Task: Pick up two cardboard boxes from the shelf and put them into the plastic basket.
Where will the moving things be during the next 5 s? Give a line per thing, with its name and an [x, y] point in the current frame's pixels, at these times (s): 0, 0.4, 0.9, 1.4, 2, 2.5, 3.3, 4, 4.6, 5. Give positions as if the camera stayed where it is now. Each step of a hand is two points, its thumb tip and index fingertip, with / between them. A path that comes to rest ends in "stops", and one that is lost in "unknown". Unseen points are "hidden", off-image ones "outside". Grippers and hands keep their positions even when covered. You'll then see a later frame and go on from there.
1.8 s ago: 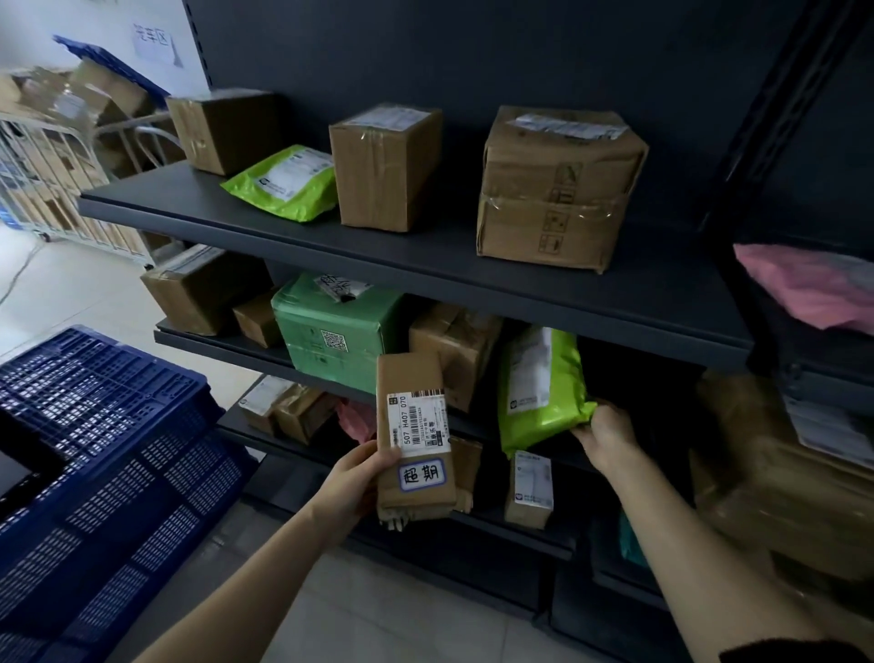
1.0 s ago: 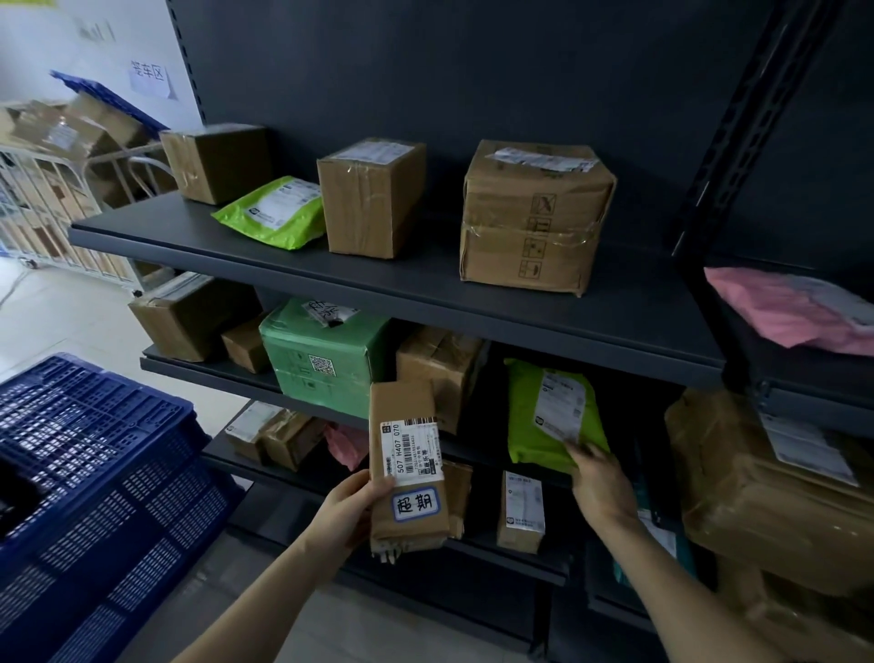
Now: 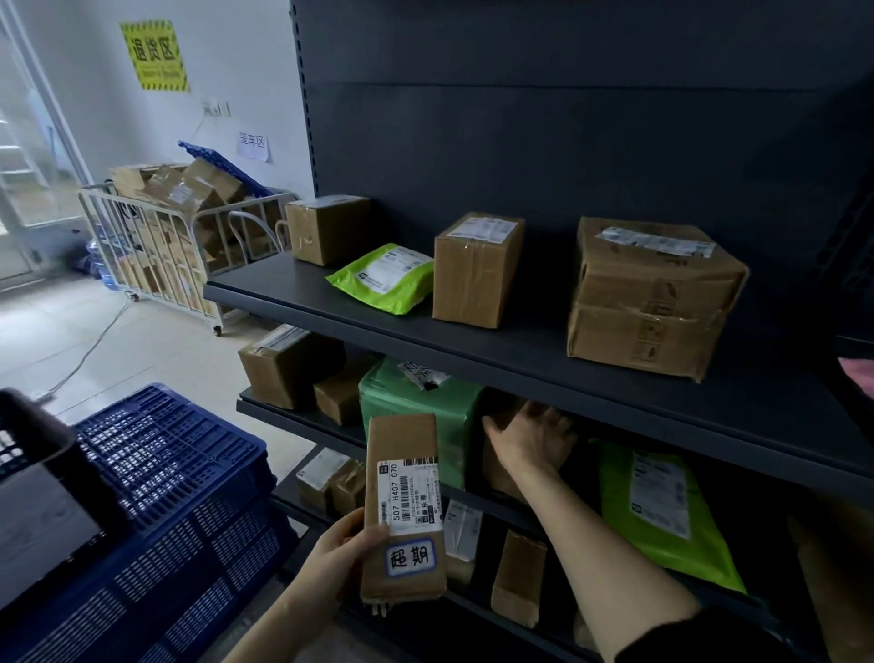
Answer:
narrow cardboard box with blue-bordered sticker: [404, 507] [405, 495] [455, 519] [462, 514] [477, 516] [498, 522] [500, 521] [438, 574] outside outside
wide cardboard box with red-bordered sticker: [513, 444] [523, 451] [573, 473] [594, 471] [584, 475] [594, 479] [595, 500] [559, 557] [139, 656] outside
left hand: [398, 532]/[397, 514] [396, 526]/[398, 501] [447, 554]/[442, 521] [456, 539]/[452, 524] [465, 533]/[470, 526] [486, 539]/[489, 532] [489, 535]/[497, 526] [428, 591]/[432, 566] outside outside
right hand: [483, 418]/[538, 397] [491, 438]/[544, 411] [554, 475]/[610, 443] [563, 517]/[592, 450] [593, 500]/[631, 468] [630, 509]/[655, 511] [628, 516]/[633, 504] [596, 601]/[610, 550] outside/[281, 587] outside

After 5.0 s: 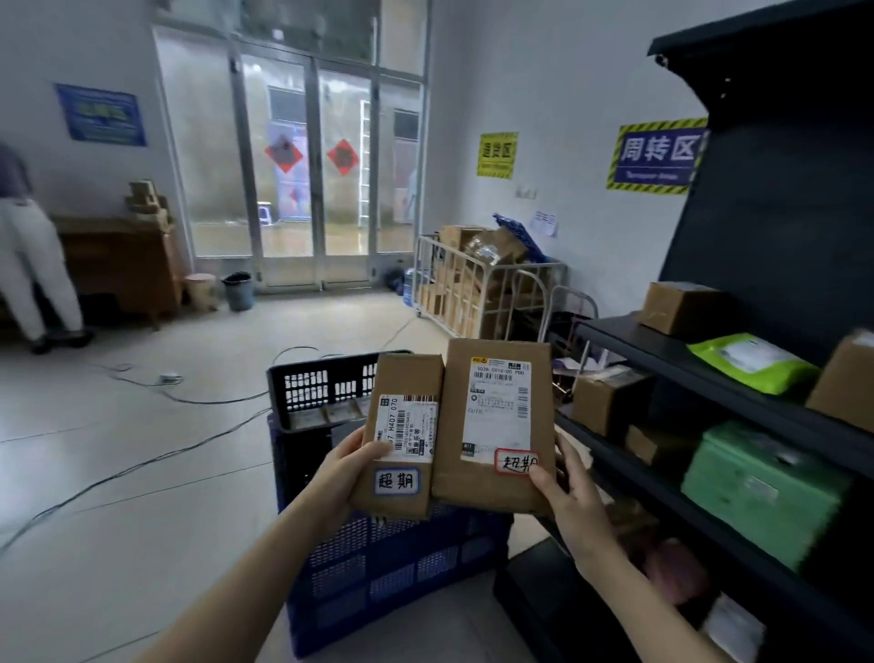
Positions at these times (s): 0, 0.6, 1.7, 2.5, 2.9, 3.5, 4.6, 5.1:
narrow cardboard box with blue-bordered sticker: [402, 435] [356, 379] [320, 354] [308, 400] [310, 408] stops
wide cardboard box with red-bordered sticker: [494, 424] [425, 357] [364, 335] [347, 389] [350, 404] [351, 400] [395, 404] [393, 406]
left hand: [392, 447]/[395, 430] [349, 384]/[351, 378] [318, 355]/[318, 350] [305, 398]/[303, 396] [307, 404]/[301, 404] [334, 398]/[323, 401] [389, 387]/[392, 383] [372, 402]/[357, 408]
right hand: [529, 463]/[542, 427] [451, 379]/[459, 354] [383, 346]/[386, 333] [364, 393]/[367, 385] [362, 401]/[366, 394] [365, 388]/[367, 389] [396, 403]/[395, 407] [396, 400]/[405, 411]

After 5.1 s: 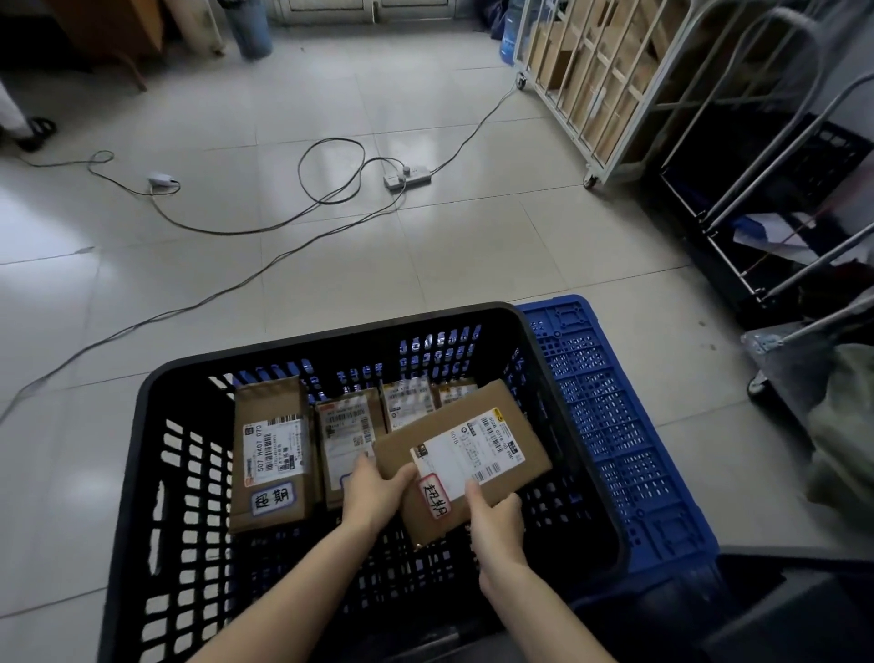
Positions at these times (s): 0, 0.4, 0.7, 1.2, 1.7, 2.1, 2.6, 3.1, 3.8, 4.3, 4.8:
narrow cardboard box with blue-bordered sticker: [272, 454] [272, 454] [272, 454] [272, 454] [272, 454] [272, 454] [276, 455] [282, 475] [268, 587] [269, 592] [278, 610]
wide cardboard box with red-bordered sticker: [462, 459] [458, 467] [456, 468] [472, 517] [459, 535] [454, 532] stops
left hand: [413, 464]/[379, 456] [415, 460]/[394, 452] [409, 457]/[381, 436] [409, 511]/[381, 463] [400, 533]/[382, 477] [380, 490]/[375, 453] [248, 481]/[239, 456] [254, 538]/[272, 499] [228, 534]/[240, 496] [242, 529]/[253, 493] [342, 479]/[339, 432]
right hand: [469, 481]/[487, 487] [483, 423]/[512, 386] [480, 417]/[497, 380] [489, 452]/[501, 423] [475, 496]/[482, 458] [446, 471]/[446, 440] [283, 467]/[284, 442] [287, 525]/[318, 432] [322, 605]/[286, 530] [324, 563]/[309, 480] [429, 514]/[444, 425]

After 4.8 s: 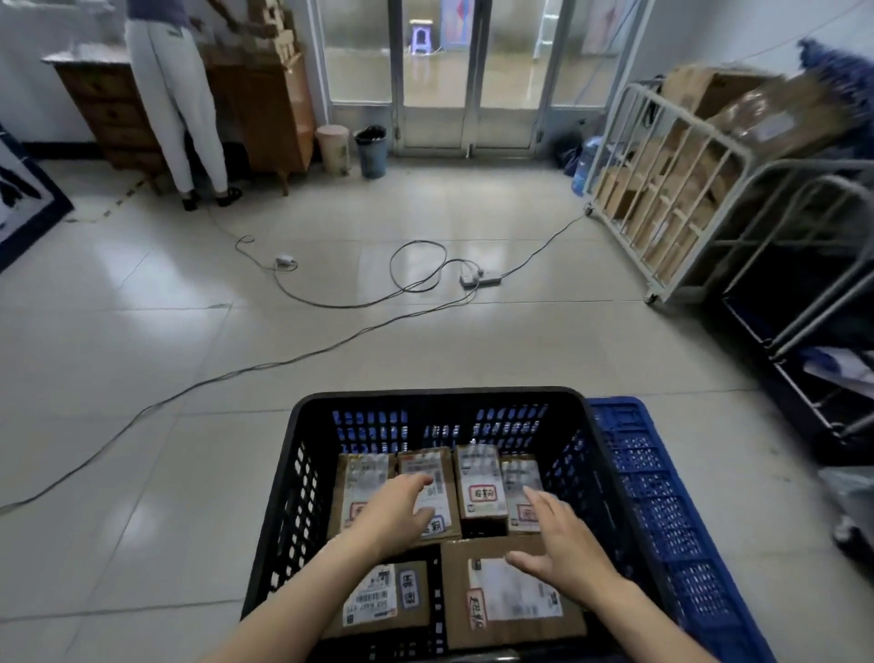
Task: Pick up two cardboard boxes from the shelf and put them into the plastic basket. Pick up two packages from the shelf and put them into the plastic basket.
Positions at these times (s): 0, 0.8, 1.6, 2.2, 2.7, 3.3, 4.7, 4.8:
left hand: [436, 501]/[434, 466] outside unknown
right hand: [500, 545]/[517, 476] outside unknown

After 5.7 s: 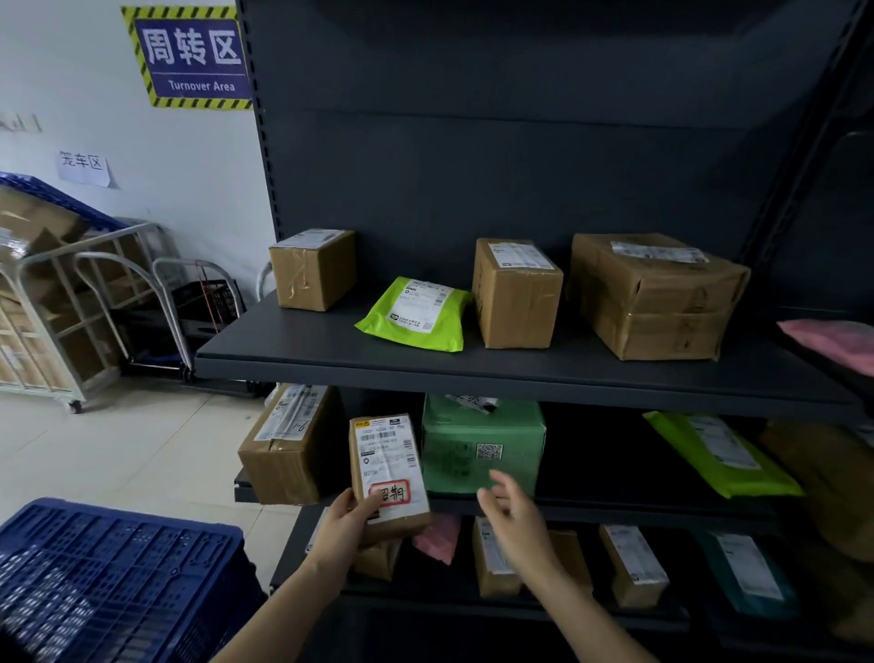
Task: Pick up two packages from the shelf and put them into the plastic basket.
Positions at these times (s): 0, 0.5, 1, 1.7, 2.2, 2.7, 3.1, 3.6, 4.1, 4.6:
small cardboard box with red-bordered sticker: [388, 474] [391, 437] [388, 494] [399, 530] [400, 456] [390, 495] [352, 587] [286, 618] [300, 585] [298, 580]
green cardboard box: [482, 443] [480, 448] [491, 469] [507, 485] [491, 450] [487, 438] stops
small cardboard box with handwriting on its label: [378, 559] [378, 559] [378, 559] [378, 559] [378, 559] [378, 559] [378, 559] [378, 559] [372, 529] [386, 530]
left hand: [384, 496]/[383, 488] [376, 447]/[372, 433] [373, 504]/[380, 486] [382, 538]/[387, 518] [385, 471]/[392, 459] [373, 508]/[372, 495] [338, 602]/[341, 586] [278, 633]/[282, 616] [293, 595]/[286, 578] [289, 581]/[283, 565]
right hand: [478, 489]/[486, 466] [521, 413]/[542, 405] [537, 472]/[558, 454] [533, 522]/[580, 485] [512, 437]/[555, 430] [515, 480]/[546, 470] [477, 556]/[495, 541] [394, 591]/[418, 576] [346, 548]/[389, 517] [363, 557]/[386, 530]

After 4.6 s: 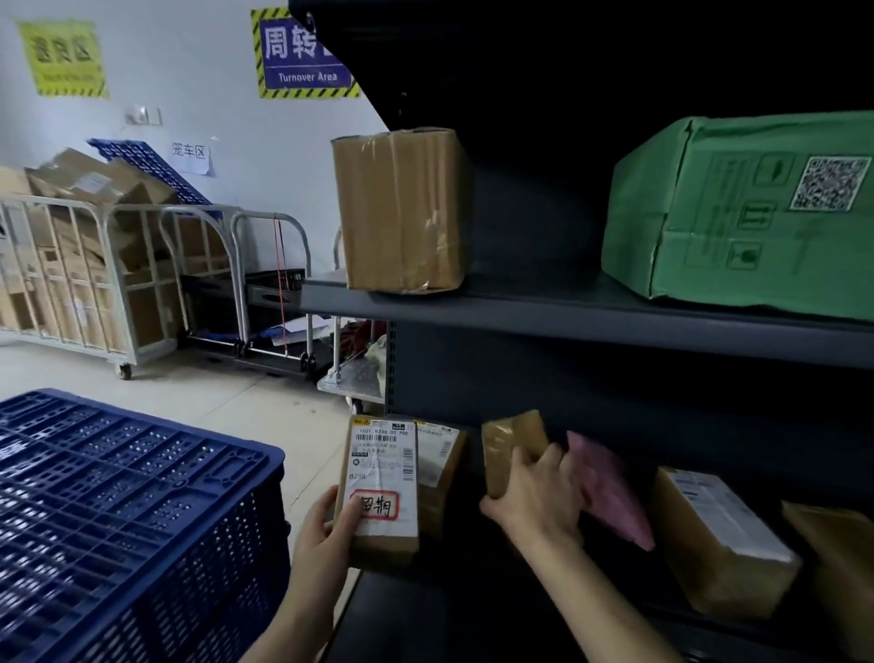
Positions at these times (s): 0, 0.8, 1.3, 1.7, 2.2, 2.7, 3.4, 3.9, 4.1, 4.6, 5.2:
small cardboard box with red-bordered sticker: [380, 487] [378, 491] [423, 462] [442, 463] [436, 476] [443, 476] [466, 473] [470, 476] [474, 478] [486, 432] outside
small cardboard box with handwriting on its label: [516, 458] [499, 486] [519, 482] [519, 478] [514, 487] [514, 487] [514, 487] [514, 487] [514, 487] [514, 487] hidden
small pink mailer bag: [610, 488] [610, 488] [610, 488] [610, 488] [604, 477] [606, 495] [599, 515] [601, 528] [614, 528] [688, 483] hidden
left hand: [361, 495]/[349, 480] [359, 500]/[367, 489] [403, 468]/[406, 456] [426, 468]/[427, 459] [421, 481]/[418, 469] [425, 481]/[427, 470] [447, 481]/[442, 464] [452, 488]/[452, 472] [456, 484]/[449, 472] [455, 423]/[444, 425] unknown
right hand: [480, 493]/[517, 457] [489, 514]/[519, 469] [571, 468]/[590, 449] [545, 485]/[556, 446] [581, 492]/[594, 456] [627, 532]/[621, 536] [607, 499]/[636, 474] [625, 533]/[628, 501] [644, 529]/[643, 511] [751, 472]/[749, 432] outside

